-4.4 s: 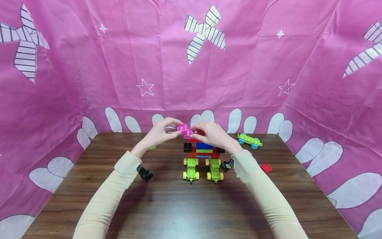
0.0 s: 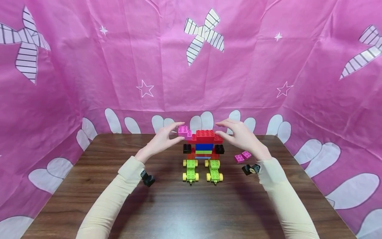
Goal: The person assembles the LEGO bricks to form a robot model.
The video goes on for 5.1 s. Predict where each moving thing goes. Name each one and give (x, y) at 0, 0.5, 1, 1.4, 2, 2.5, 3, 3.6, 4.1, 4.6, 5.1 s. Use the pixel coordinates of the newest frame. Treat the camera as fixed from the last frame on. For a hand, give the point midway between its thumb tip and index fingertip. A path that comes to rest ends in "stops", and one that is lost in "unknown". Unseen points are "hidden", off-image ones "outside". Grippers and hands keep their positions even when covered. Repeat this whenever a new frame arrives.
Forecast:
pink square brick: (239, 158) (239, 158) (239, 157) (239, 160) (239, 161) (239, 163) (238, 158) (235, 138) (230, 133) (225, 133) (223, 134)
right hand: (220, 130) (236, 142) (241, 159) (242, 163) (243, 164) (243, 166) (242, 160) (239, 139) (234, 134) (230, 135) (227, 135)

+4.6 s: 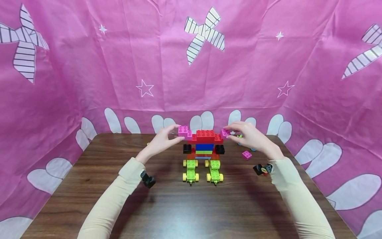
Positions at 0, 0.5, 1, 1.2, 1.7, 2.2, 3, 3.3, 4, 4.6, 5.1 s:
right hand: (230, 135) (227, 135) (227, 135) (226, 135) (225, 136) (226, 136) (237, 135) (243, 137) (250, 153) (249, 159) (250, 162)

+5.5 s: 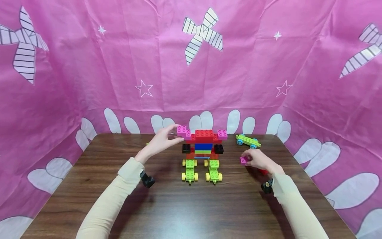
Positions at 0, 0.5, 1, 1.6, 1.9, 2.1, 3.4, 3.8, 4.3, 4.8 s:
pink square brick: (245, 159) (243, 157) (242, 148) (240, 138) (238, 134) (238, 132) (228, 129) stops
left hand: (186, 135) (188, 131) (195, 127) (212, 130) (220, 132) (222, 133) (225, 135) stops
right hand: (249, 162) (248, 159) (248, 151) (245, 139) (244, 135) (243, 134) (233, 130) stops

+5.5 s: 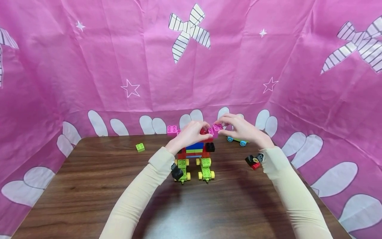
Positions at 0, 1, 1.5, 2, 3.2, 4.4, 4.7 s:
red square brick: (255, 165) (255, 165) (255, 165) (255, 165) (253, 167) (243, 139) (237, 133)
left hand: (216, 133) (196, 127) (181, 128) (176, 131) stops
right hand: (221, 130) (231, 132) (247, 146) (255, 161) (259, 168) (249, 141) (244, 134)

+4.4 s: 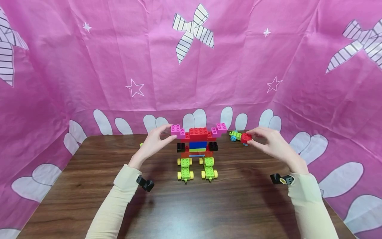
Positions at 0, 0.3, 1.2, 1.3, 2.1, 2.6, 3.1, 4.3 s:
red square brick: (246, 137) (241, 131) (217, 124) (214, 124) (201, 126) (199, 126) stops
right hand: (253, 140) (248, 134) (223, 126) (220, 126) (206, 128) (203, 128) stops

